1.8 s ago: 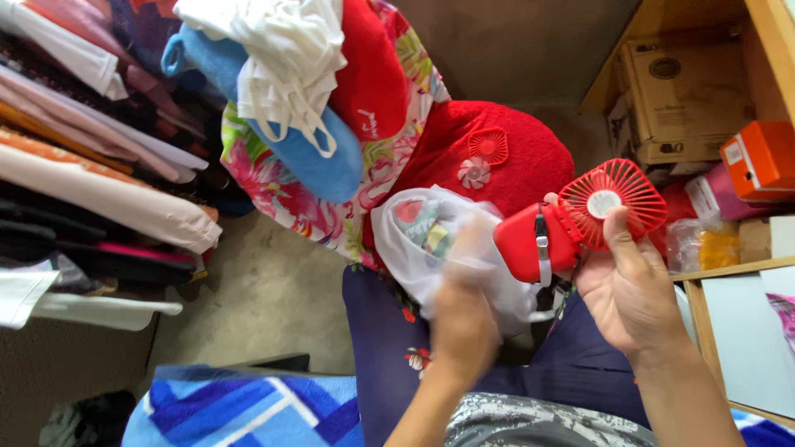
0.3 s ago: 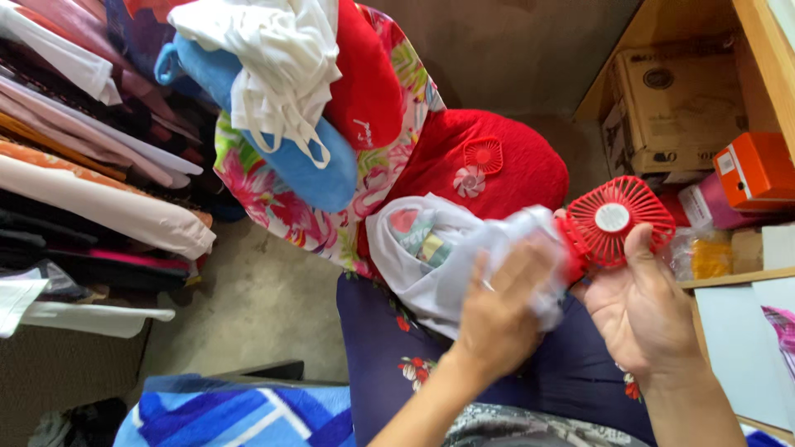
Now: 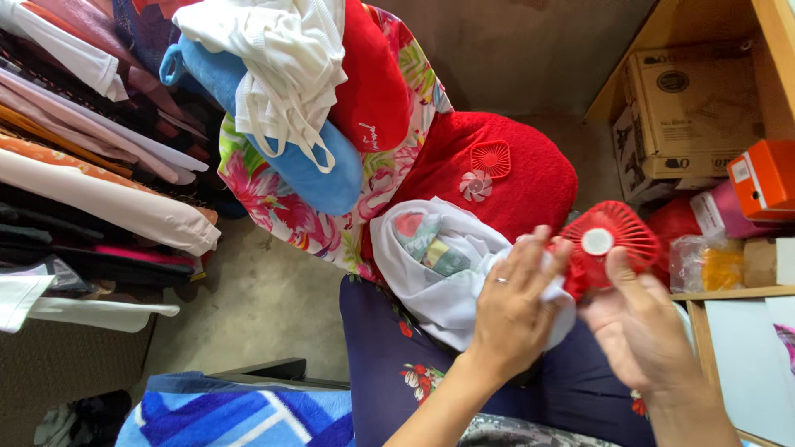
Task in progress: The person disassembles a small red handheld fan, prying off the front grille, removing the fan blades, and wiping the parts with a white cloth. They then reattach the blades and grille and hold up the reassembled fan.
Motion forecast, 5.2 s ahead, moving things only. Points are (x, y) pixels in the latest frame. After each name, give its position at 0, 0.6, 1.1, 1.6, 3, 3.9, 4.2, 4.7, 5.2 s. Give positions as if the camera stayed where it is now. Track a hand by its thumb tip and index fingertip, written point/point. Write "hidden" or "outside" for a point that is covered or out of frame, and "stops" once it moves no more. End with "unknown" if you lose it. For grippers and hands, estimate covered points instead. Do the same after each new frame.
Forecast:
red handheld fan body: (594, 248) (525, 213) stops
red fan front grille: (489, 160) (489, 160) (495, 166) (524, 232) (535, 297) (525, 323) (539, 320) (530, 310) (542, 313)
white printed cloth: (453, 271) (399, 273) (396, 261) (434, 253) (456, 287) (452, 278) (433, 280) (439, 271) (436, 270)
left hand: (561, 296)/(561, 244) (244, 264)/(281, 223) (289, 265)/(326, 230) (401, 243)/(454, 220) (519, 300)/(515, 280) (492, 316)/(504, 302) (407, 281)/(440, 268) (486, 285)/(496, 302) (505, 279)/(498, 298)
right hand: (620, 245)/(582, 227) (512, 257)/(485, 220) (499, 172)/(523, 159) (557, 250)/(559, 235) (554, 319)/(553, 296) (554, 323)/(555, 300) (571, 318)/(571, 290) (532, 309)/(526, 298) (543, 314)/(536, 303)

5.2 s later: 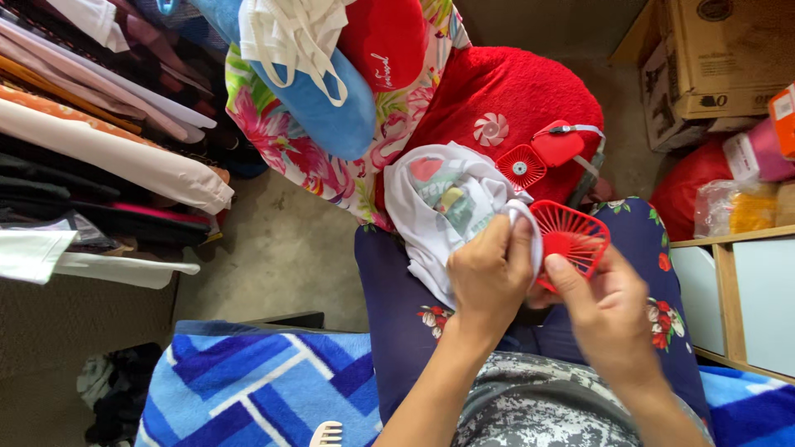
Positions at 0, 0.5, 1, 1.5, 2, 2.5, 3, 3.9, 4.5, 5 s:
red fan front grille: (565, 245) (572, 253) (582, 246) (580, 267) (566, 280) (608, 272) (577, 256) (553, 240) (572, 253) (576, 254)
left hand: (523, 222)/(516, 242) (544, 243)/(541, 244) (476, 216)/(489, 215) (550, 244)/(541, 236) (547, 237)/(538, 233) (453, 220)/(462, 212) (528, 224)/(531, 245) (521, 211)/(518, 206) (556, 213)/(551, 207) (557, 226)/(550, 218)
right hand: (562, 256)/(555, 245) (569, 261)/(548, 256) (590, 248)/(588, 264) (574, 267)/(580, 269) (566, 272)/(563, 262) (621, 266)/(611, 265) (576, 252)/(561, 244) (566, 241)/(549, 232) (574, 245)/(557, 237) (575, 249)/(562, 238)

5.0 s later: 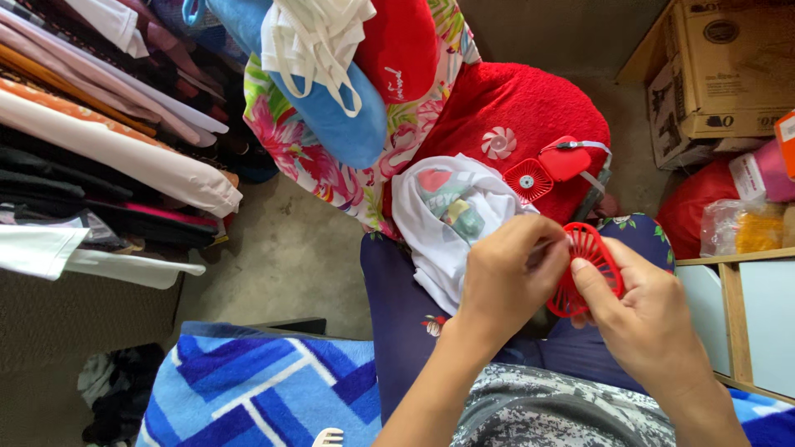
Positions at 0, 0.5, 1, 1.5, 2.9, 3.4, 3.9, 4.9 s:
red fan front grille: (581, 268) (589, 273) (612, 267) (607, 255) (595, 269) (590, 269) (597, 268) (571, 261)
left hand: (564, 241)/(556, 232) (575, 237)/(566, 233) (598, 244)/(581, 246) (532, 212)/(532, 219) (550, 248)/(559, 242) (547, 252)/(559, 247) (561, 258)/(568, 249) (535, 255)/(541, 243)
right hand: (581, 264)/(567, 252) (593, 259)/(573, 233) (682, 230)/(574, 227) (680, 218)/(586, 215) (564, 279)/(646, 218) (561, 273)/(619, 217) (570, 271)/(653, 217) (515, 291)/(555, 209)

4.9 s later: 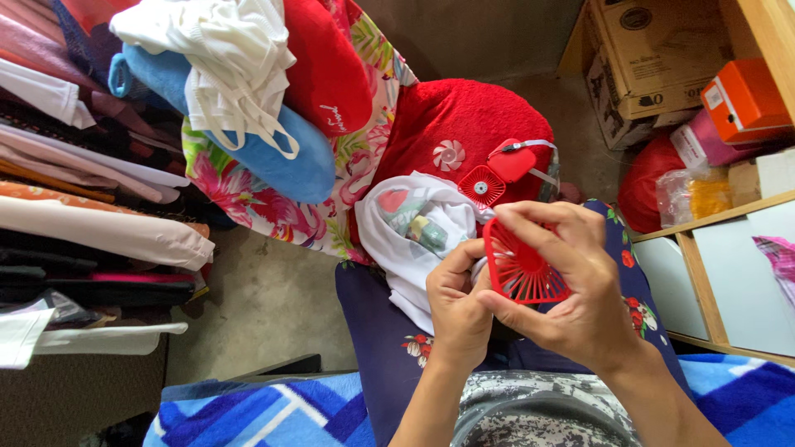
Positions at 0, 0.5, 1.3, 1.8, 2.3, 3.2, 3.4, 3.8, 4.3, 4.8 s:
left hand: (500, 258)/(505, 245) (484, 251)/(498, 243) (488, 257)/(504, 245) (481, 250)/(499, 245) (485, 256)/(502, 246) (508, 266)/(509, 252) (492, 251)/(502, 250) (489, 255)/(506, 250) (496, 272)/(511, 249) (525, 269)/(524, 255)
right hand: (483, 299)/(503, 214) (478, 306)/(511, 211) (473, 303)/(517, 212) (472, 306)/(516, 215) (474, 296)/(521, 210) (476, 293)/(526, 209) stops

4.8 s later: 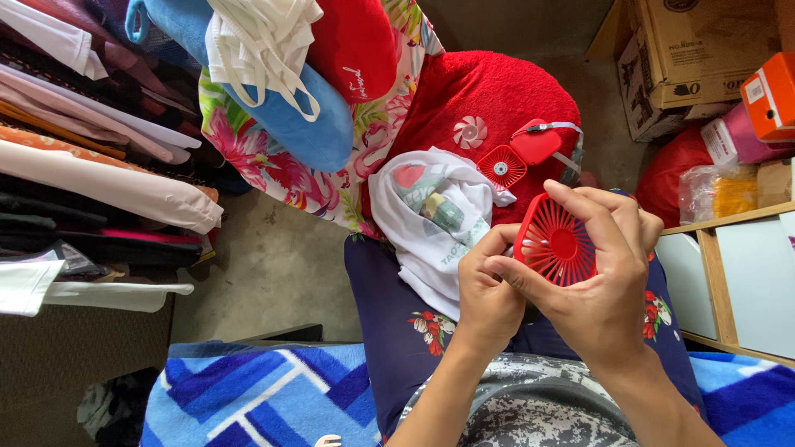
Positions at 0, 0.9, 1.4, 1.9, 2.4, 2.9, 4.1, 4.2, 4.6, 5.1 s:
red fan front grille: (559, 242) (554, 242) (559, 236) (559, 235) (588, 243) (575, 259) (570, 245) (570, 246) (564, 248) (556, 242)
left hand: (539, 254)/(539, 240) (505, 253)/(518, 244) (519, 246)/(521, 238) (542, 248)/(548, 241) (468, 222)/(469, 216) (566, 253)/(562, 238) (529, 253)/(533, 244) (532, 251)/(537, 242) (535, 253)/(538, 247) (508, 250)/(514, 246)
right hand: (491, 267)/(554, 190) (490, 261)/(540, 189) (497, 256)/(548, 185) (532, 246)/(551, 191) (620, 186)/(525, 214) (596, 209)/(551, 226) (595, 206)/(590, 215) (593, 205)/(588, 214) (587, 206)/(583, 213) (584, 213)/(554, 218)

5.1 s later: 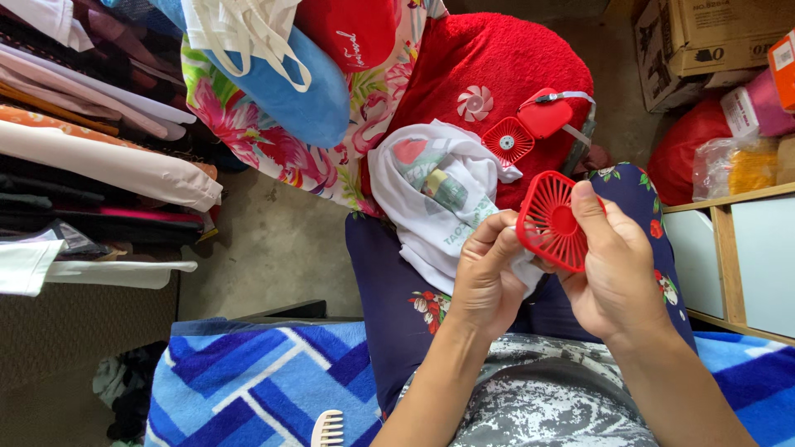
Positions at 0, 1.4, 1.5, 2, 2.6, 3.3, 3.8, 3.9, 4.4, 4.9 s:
red fan front grille: (562, 221) (567, 216) (561, 215) (561, 215) (557, 219) (565, 213) (557, 213) (560, 213) (570, 187) (560, 201)
left hand: (512, 229)/(518, 225) (531, 230)/(529, 222) (530, 231)/(527, 221) (539, 250)/(536, 229) (526, 236)/(528, 225) (536, 234)/(532, 222) (539, 230)/(539, 218) (533, 224)/(534, 215) (540, 222)/(532, 223) (552, 207)/(543, 208)
right hand: (593, 191)/(560, 195) (606, 183)/(570, 191) (599, 184)/(563, 193) (600, 187)/(568, 192) (591, 190)/(563, 195) (610, 183)/(573, 188) (593, 183)/(561, 190) (597, 187)/(567, 190) (611, 197)/(598, 163) (609, 227)/(578, 197)

